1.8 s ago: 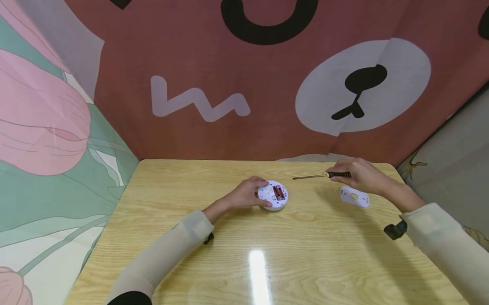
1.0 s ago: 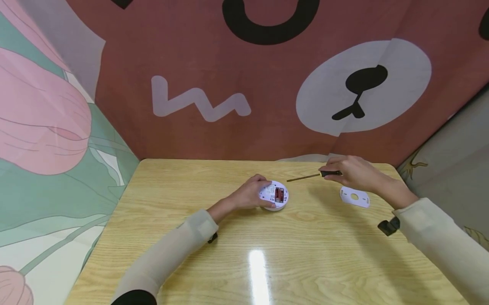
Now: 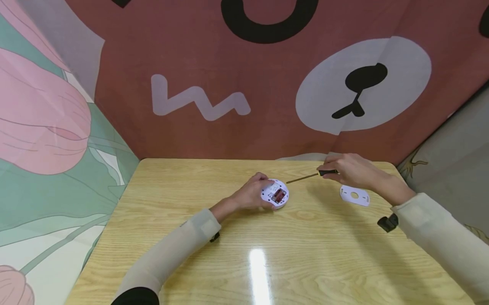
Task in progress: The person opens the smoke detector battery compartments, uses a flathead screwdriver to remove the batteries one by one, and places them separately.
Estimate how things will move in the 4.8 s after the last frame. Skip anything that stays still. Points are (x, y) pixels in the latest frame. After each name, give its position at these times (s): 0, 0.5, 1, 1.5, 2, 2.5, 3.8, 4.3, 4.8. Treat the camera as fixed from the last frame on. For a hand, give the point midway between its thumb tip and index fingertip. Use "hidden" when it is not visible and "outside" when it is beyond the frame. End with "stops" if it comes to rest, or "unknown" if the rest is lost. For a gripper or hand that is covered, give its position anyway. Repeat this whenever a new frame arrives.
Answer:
black-handled flathead screwdriver: (317, 174) (315, 176) (313, 180) (310, 184) (306, 183) (296, 183) (313, 189) (313, 194) (312, 195)
right hand: (324, 176) (321, 178) (318, 182) (316, 186) (315, 184) (308, 180) (319, 191) (318, 195) (316, 198)

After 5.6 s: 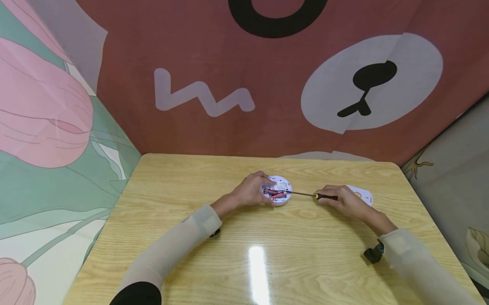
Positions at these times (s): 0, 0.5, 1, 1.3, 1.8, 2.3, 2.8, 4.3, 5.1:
black-handled flathead screwdriver: (314, 196) (316, 196) (323, 185) (327, 178) (332, 169) stops
right hand: (320, 198) (321, 198) (327, 188) (331, 180) (336, 171) (337, 169) (335, 171) (332, 168) (320, 172)

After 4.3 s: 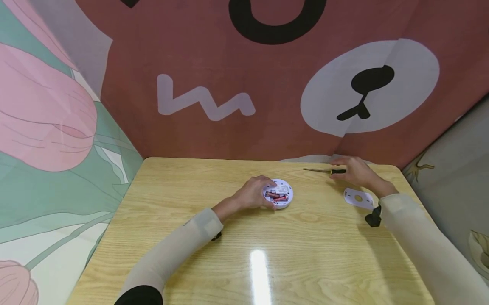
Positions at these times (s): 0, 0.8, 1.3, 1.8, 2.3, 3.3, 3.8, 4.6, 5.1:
right hand: (333, 170) (320, 175) (310, 180) (300, 185) (291, 192) (279, 198) (280, 199) (286, 201) (287, 200)

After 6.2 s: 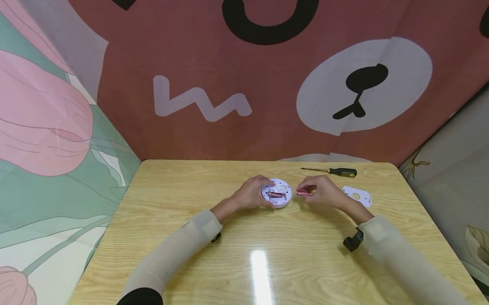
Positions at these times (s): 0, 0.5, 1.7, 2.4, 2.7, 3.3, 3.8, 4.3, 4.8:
red battery: (303, 193) (317, 187) (351, 181) (365, 182) (367, 184) stops
right hand: (304, 194) (317, 190) (349, 183) (364, 184) (365, 185) (366, 187) (366, 187) (366, 186) (366, 180)

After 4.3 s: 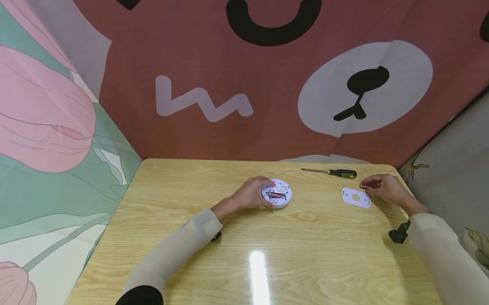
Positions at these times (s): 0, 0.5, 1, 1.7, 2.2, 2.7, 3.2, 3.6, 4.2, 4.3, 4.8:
right hand: (366, 188) (366, 181) (362, 174) (340, 173) (324, 178) (310, 184) (296, 190) (288, 192) (277, 196) (276, 196) (273, 197)

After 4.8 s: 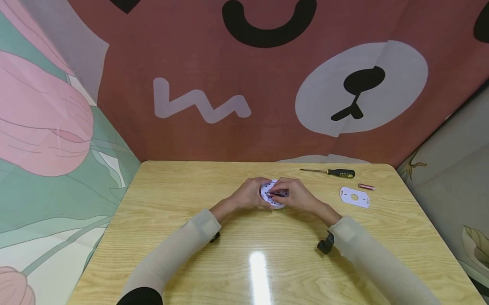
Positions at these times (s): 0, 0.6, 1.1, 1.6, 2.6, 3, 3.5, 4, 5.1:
red battery: (275, 195) (275, 195) (276, 195) (279, 193) (295, 187) (305, 184) (319, 181) (329, 178) (337, 182)
right hand: (272, 197) (271, 197) (272, 197) (276, 195) (291, 190) (302, 186) (317, 183) (326, 179) (335, 183)

